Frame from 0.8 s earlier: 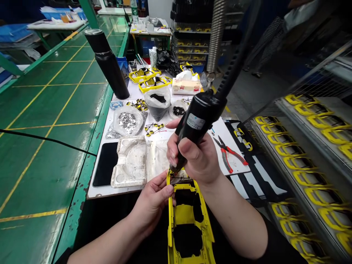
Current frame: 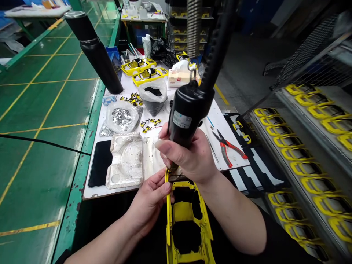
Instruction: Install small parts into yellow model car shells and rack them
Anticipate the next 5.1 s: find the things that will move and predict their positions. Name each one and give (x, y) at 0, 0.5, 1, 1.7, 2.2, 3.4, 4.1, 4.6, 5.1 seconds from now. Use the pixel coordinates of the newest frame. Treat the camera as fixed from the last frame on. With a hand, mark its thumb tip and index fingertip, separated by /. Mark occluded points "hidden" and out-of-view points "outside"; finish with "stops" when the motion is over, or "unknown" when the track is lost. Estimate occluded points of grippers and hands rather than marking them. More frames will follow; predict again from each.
yellow model car shell: (185, 216) (185, 217) (185, 217) (186, 218) (186, 218) (210, 232) (226, 243) (225, 241) (220, 238)
black electric screwdriver: (185, 122) (184, 121) (183, 119) (180, 118) (180, 117) (98, 38) stops
left hand: (173, 184)/(176, 168) (174, 184)/(176, 169) (174, 184)/(176, 169) (175, 183)/(177, 169) (174, 184)/(177, 170) (196, 198)/(193, 174) (211, 210)/(211, 181) (207, 207)/(211, 181) (207, 209)/(213, 180)
right hand: (151, 151)/(164, 140) (154, 149)/(166, 141) (153, 149)/(163, 136) (155, 149)/(164, 141) (151, 145)/(166, 145) (221, 251)/(198, 208) outside/(212, 220) (236, 263)/(211, 216) (223, 251)/(204, 224)

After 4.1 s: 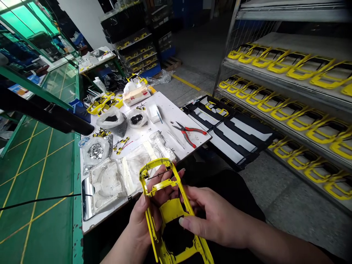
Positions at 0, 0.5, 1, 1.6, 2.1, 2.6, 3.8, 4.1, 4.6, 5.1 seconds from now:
yellow model car shell: (173, 213) (173, 212) (168, 211) (145, 214) (134, 208) (138, 194) (139, 196) (140, 201) (140, 200) (136, 205)
black electric screwdriver: (47, 114) (47, 114) (47, 114) (47, 114) (47, 114) (47, 114) (47, 114) (47, 114) (51, 89) (69, 77)
left hand: (146, 193)/(166, 170) (146, 192)/(165, 170) (137, 194)/(162, 168) (122, 199)/(147, 174) (117, 204)/(143, 178) (123, 202)/(148, 179) (126, 204)/(146, 180) (126, 204)/(147, 179) (129, 205)/(148, 180) (122, 209)/(143, 179)
right hand: (180, 227)/(166, 201) (179, 225)/(166, 198) (173, 221)/(166, 207) (162, 176)/(170, 182) (116, 124)/(120, 123) (111, 125)/(114, 121) (117, 146)/(120, 138) (85, 160)/(91, 149) (44, 175)/(52, 162) (51, 147)/(63, 125)

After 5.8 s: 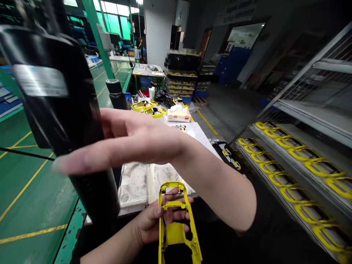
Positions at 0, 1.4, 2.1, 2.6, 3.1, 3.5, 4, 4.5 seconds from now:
black electric screwdriver: (69, 125) (224, 153) (224, 155) (221, 152) (222, 151) (221, 151) (222, 150) (207, 138)
left hand: (162, 211)/(179, 191) (166, 208)/(183, 192) (169, 210)/(183, 191) (168, 209)/(183, 190) (168, 208)/(182, 190) (168, 208)/(183, 191) (169, 210)/(183, 191) (173, 200)/(186, 192)

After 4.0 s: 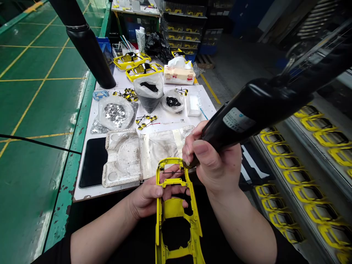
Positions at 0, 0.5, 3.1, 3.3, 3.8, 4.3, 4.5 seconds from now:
yellow model car shell: (176, 213) (181, 210) (232, 177) (206, 174) (191, 170) (203, 170) (207, 173)
black electric screwdriver: (239, 119) (216, 102) (83, 5) stops
left hand: (163, 193)/(181, 168) (169, 182)/(185, 169) unknown
right hand: (190, 140)/(195, 139) (192, 125)/(197, 108) (252, 198)/(237, 156) (229, 188)/(213, 149) (218, 184)/(197, 144) (227, 184)/(213, 148) (228, 186)/(216, 153)

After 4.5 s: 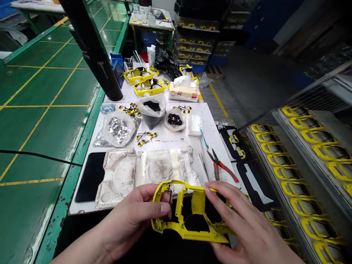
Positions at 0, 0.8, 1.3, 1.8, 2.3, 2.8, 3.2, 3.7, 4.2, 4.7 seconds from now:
yellow model car shell: (195, 213) (184, 209) (169, 196) (147, 175) (144, 173) (145, 174) (148, 174) (149, 175) (145, 174) (136, 176)
thin blue brush: (204, 138) (204, 138) (204, 138) (204, 138) (204, 138) (204, 138) (204, 138) (201, 136) (214, 142) (178, 166)
left hand: (172, 209)/(173, 203) (164, 206)/(154, 203) (115, 199)/(110, 181) (128, 196)/(110, 179) (126, 194)/(114, 178) (122, 195)/(112, 177) (122, 193)/(115, 177) (122, 192)/(113, 176) (120, 192)/(111, 177) (123, 196)/(101, 179)
right hand: (218, 226)/(206, 192) (212, 219)/(195, 190) (193, 207)/(174, 175) (167, 185)/(151, 160) (163, 184)/(146, 158) (161, 185)/(145, 158) (190, 150)/(192, 142) (199, 146)/(203, 143) (219, 151)/(223, 146) (192, 164)/(192, 164)

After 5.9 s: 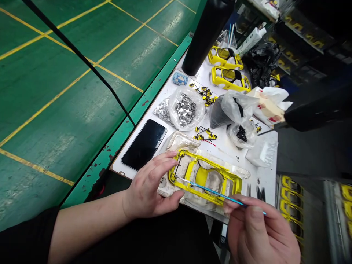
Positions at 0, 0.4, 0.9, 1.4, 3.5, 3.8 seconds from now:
yellow model car shell: (203, 179) (203, 178) (204, 179) (203, 179) (192, 172) (192, 172)
thin blue brush: (223, 196) (230, 192) (232, 183) (229, 180) (287, 174) (288, 174)
left hand: (182, 194)/(178, 162) (182, 194)/(178, 161) (182, 193)/(178, 161) (182, 193)/(178, 161) (186, 105)/(179, 106) (184, 110)/(180, 113)
right hand: (248, 205)/(245, 201) (268, 207)/(263, 205) (251, 191)/(250, 189) (246, 188)/(247, 186) (293, 187)/(281, 175) (295, 189)/(283, 176)

